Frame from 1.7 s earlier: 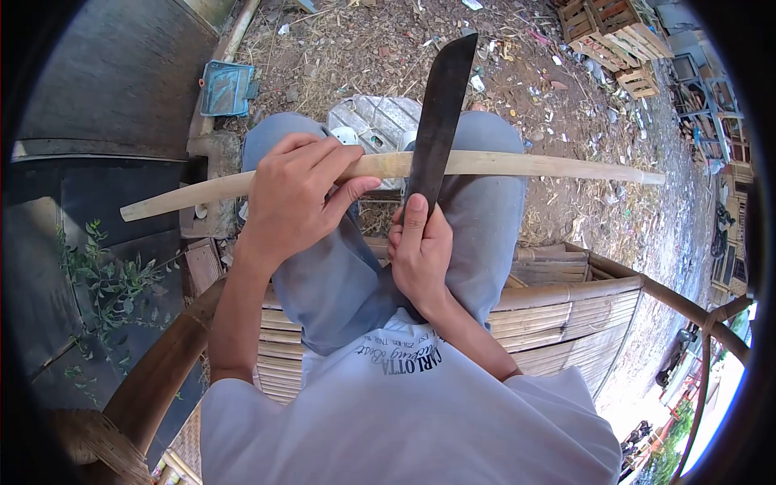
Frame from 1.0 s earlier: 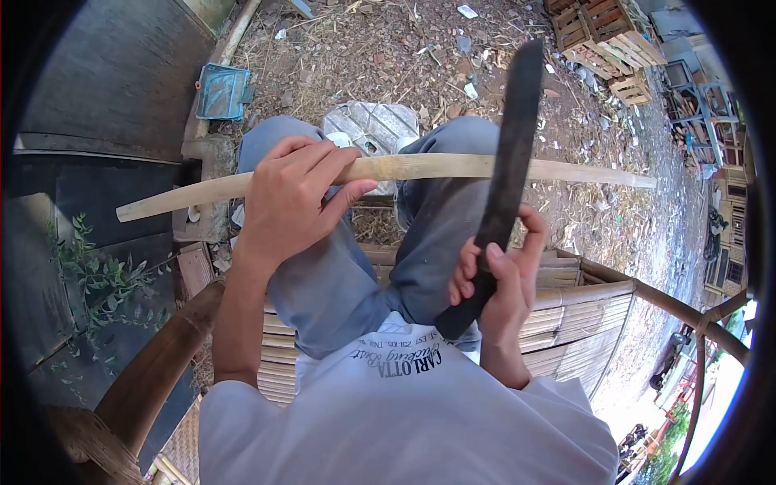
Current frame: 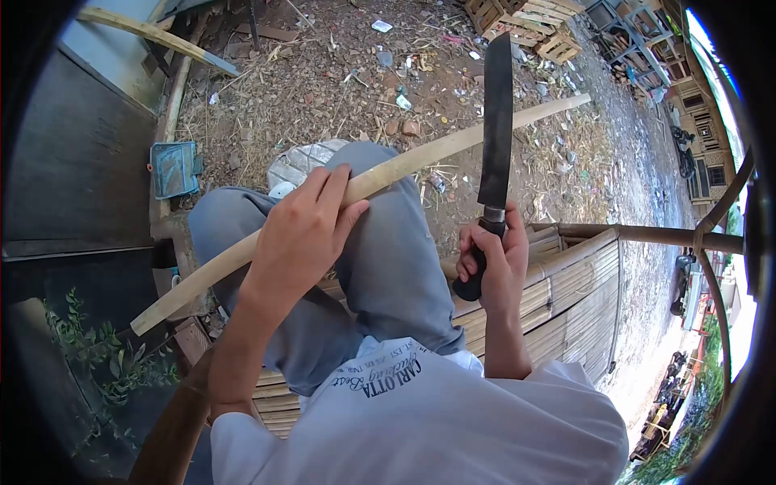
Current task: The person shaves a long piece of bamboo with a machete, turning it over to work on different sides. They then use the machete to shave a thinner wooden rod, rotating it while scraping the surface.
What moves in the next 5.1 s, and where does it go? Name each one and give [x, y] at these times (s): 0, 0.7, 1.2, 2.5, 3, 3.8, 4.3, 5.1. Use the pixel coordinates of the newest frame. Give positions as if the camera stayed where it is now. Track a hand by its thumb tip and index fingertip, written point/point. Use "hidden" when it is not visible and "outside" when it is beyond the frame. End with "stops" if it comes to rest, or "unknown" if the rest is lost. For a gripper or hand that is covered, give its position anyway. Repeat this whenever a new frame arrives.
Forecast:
long tapered bamboo strip: [364, 184] [369, 190] [371, 195] [386, 207] [381, 206] [442, 151] [440, 150] [420, 184]
machete with black handle: [495, 167] [477, 169] [455, 158] [425, 171] [478, 166] [439, 147] [416, 144] [408, 178]
left hand: [362, 199]/[346, 171] [353, 223]/[358, 184] [337, 222]/[293, 234] [370, 232]/[321, 255] [358, 231]/[313, 257] [347, 214]/[333, 253] [335, 221]/[331, 251] [328, 261]/[302, 285]
right hand: [475, 220]/[484, 187] [460, 221]/[460, 224] [458, 212]/[466, 208] [430, 208]/[436, 219] [447, 200]/[449, 211] [468, 184]/[478, 186] [454, 192]/[473, 189] [447, 225]/[457, 217]

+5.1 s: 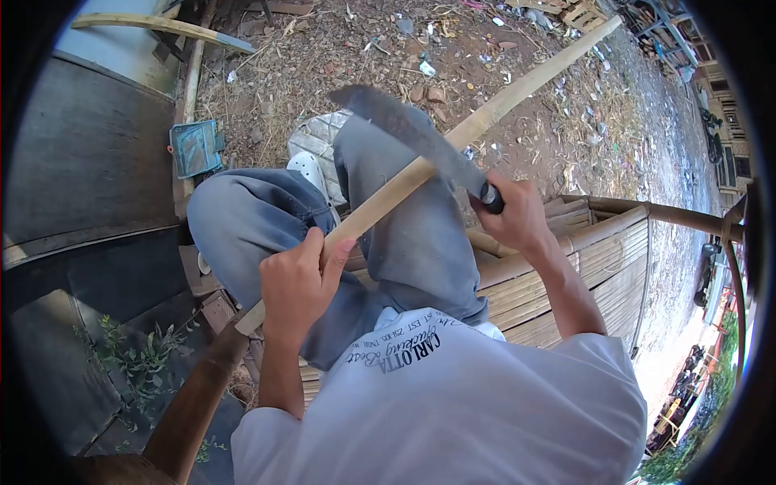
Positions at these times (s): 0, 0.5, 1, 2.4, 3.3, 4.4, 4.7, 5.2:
long tapered bamboo strip: [443, 152] [466, 117] [471, 115] [478, 114] [473, 121] [471, 117] [468, 118] [474, 105]
machete with black handle: [430, 145] [490, 97] [464, 107] [531, 81] [460, 103] [447, 118] [425, 135] [445, 100]
left hand: [346, 234]/[319, 259] [317, 230]/[315, 250] [325, 227]/[321, 246] [357, 237]/[323, 261] [364, 239]/[344, 249] [364, 242]/[341, 260] [362, 240]/[339, 258] [358, 245]/[339, 220]
right hand: [473, 195]/[484, 186] [498, 163]/[509, 169] [495, 175]/[501, 175] [524, 144]/[540, 153] [508, 170]/[519, 178] [505, 168]/[520, 173] [489, 186]/[504, 186] [476, 167]/[486, 169]

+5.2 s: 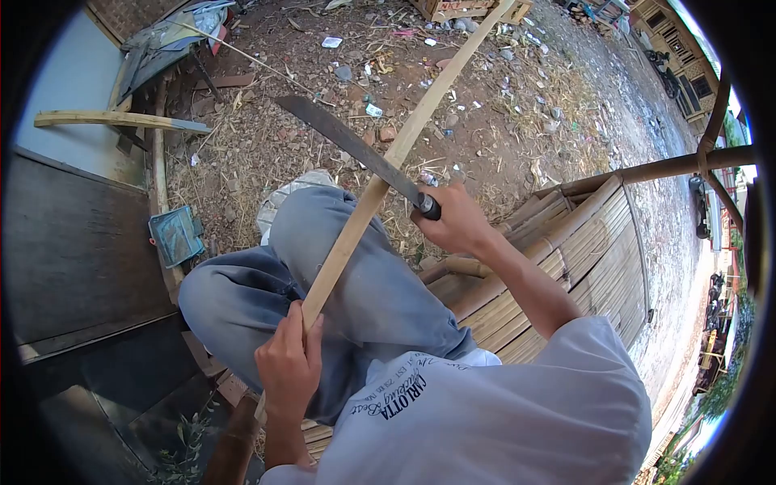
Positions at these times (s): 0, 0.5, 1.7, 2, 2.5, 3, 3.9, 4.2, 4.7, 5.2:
long tapered bamboo strip: [394, 158] [394, 159] [378, 168] [377, 164] [369, 158] [376, 167] [327, 234] [329, 233] [308, 185] [278, 236]
machete with black handle: [370, 159] [395, 134] [342, 211] [372, 148] [350, 173] [371, 149] [416, 152] [439, 173] [360, 192] [389, 174]
left hand: [320, 317]/[299, 299] [316, 317]/[298, 298] [298, 355]/[275, 340] [307, 347]/[280, 331] [310, 332]/[282, 314] [302, 339]/[280, 320] [282, 285]/[257, 264] [248, 300]/[219, 290] [249, 261]/[233, 246] [248, 286]/[186, 230]
right hand: [415, 214]/[426, 212] [433, 190]/[444, 193] [416, 223]/[423, 219] [421, 193]/[432, 192] [413, 191]/[420, 189] [417, 192]/[431, 196] [407, 181]/[413, 191] [438, 181]/[431, 203] [373, 216]/[387, 230] [392, 199]/[396, 217]

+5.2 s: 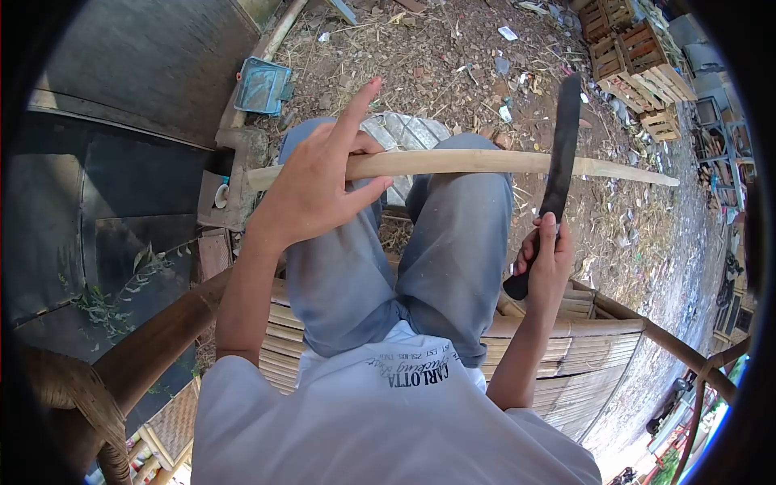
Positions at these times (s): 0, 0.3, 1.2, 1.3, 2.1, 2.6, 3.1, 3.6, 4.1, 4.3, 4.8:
long tapered bamboo strip: [467, 161] [449, 170] [443, 166] [444, 167] [438, 169] [425, 167] [398, 165] [397, 167] [409, 168] [406, 164] [419, 164]
machete with black handle: [557, 188] [584, 195] [424, 183] [437, 181] [384, 185] [357, 182] [355, 179] [395, 184] [325, 194] [324, 188] [318, 181]
left hand: [384, 178]/[377, 78] [362, 191]/[353, 93] [304, 178]/[291, 156] [306, 181]/[293, 158] [306, 182]/[295, 160] [311, 181]/[297, 153] [239, 166]/[237, 147] [256, 149]/[273, 175] [256, 151]/[268, 177] [259, 147]/[268, 176] [265, 146]/[271, 175]
right hand: [546, 208]/[532, 223] [573, 211]/[557, 219] [432, 230]/[450, 183] [438, 232]/[458, 186] [380, 240]/[403, 187] [356, 238]/[378, 182] [357, 236]/[375, 179] [407, 266]/[414, 219] [353, 277]/[334, 225] [346, 273]/[328, 219] [342, 261]/[323, 206]

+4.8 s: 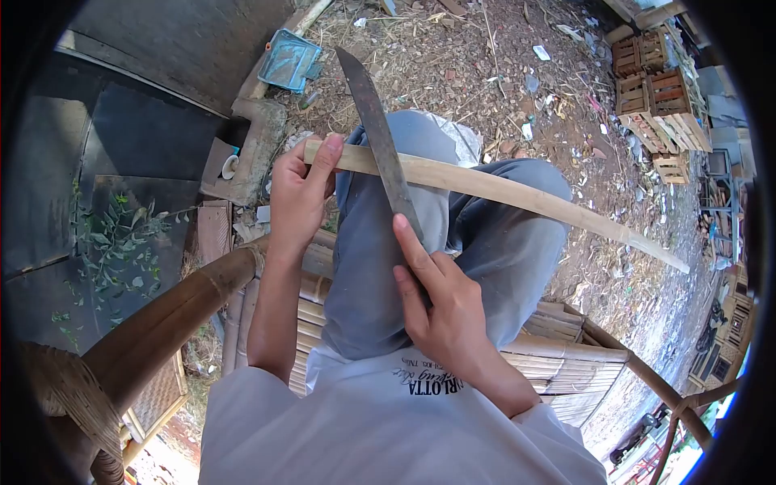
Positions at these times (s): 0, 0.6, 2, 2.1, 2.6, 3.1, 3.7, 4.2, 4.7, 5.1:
long tapered bamboo strip: [500, 189] [504, 198] [515, 202] [510, 199] [517, 201] [520, 203] [516, 195] [520, 191] [509, 169] [551, 185]
machete with black handle: [394, 184] [438, 188] [514, 182] [509, 178] [555, 193] [575, 202] [599, 217] [632, 247] [635, 262] [624, 238]
left hand: [336, 131]/[334, 165] [334, 140]/[329, 172] [311, 151]/[315, 157] [311, 151]/[315, 158] [308, 152]/[310, 161] [271, 132]/[276, 162] [248, 136]/[256, 171] [242, 135]/[251, 170] [188, 128]/[203, 146] [184, 127]/[203, 129]
right hand: [404, 271]/[401, 214] [435, 278]/[442, 222] [491, 258]/[514, 202] [486, 256]/[511, 200] [530, 260]/[555, 216] [545, 261]/[575, 220] [568, 265]/[594, 237] [601, 264]/[629, 252] [639, 245]/[631, 236] [626, 215]/[621, 215]

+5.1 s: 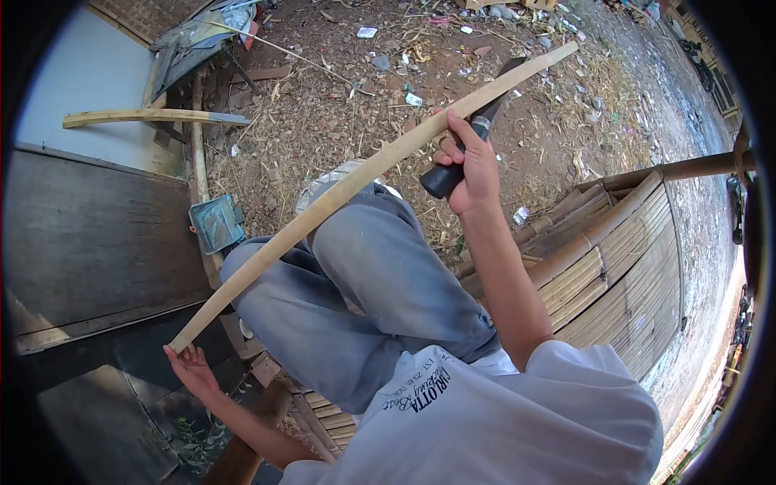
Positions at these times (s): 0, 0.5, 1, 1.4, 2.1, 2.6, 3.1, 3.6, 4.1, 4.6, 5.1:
long tapered bamboo strip: [361, 177] [356, 226] [368, 235] [374, 228] [377, 221] [380, 220] [380, 221] [384, 227] [380, 230] [380, 232] [359, 270]
machete with black handle: [479, 127] [478, 177] [512, 204] [437, 177] [508, 124] [397, 182] [524, 149] [468, 154] [458, 157] [455, 157] [464, 161]
left hand: [165, 346]/[175, 339] [329, 240]/[305, 219] [343, 259]/[314, 265] [354, 252]/[325, 259] [355, 253]/[329, 264] [367, 245]/[339, 258] [367, 246]/[341, 260] [386, 238]/[358, 257] [387, 235]/[362, 256] [388, 236]/[363, 257] [366, 274]/[341, 279]
right hand: [450, 111]/[456, 113] [464, 167]/[456, 169] [500, 201]/[497, 220] [443, 230]/[458, 237] [506, 174]/[518, 191] [442, 229]/[456, 230] [512, 165]/[513, 176] [473, 153]/[466, 189] [459, 158]/[460, 196] [455, 160]/[460, 196] [467, 170]/[469, 209]

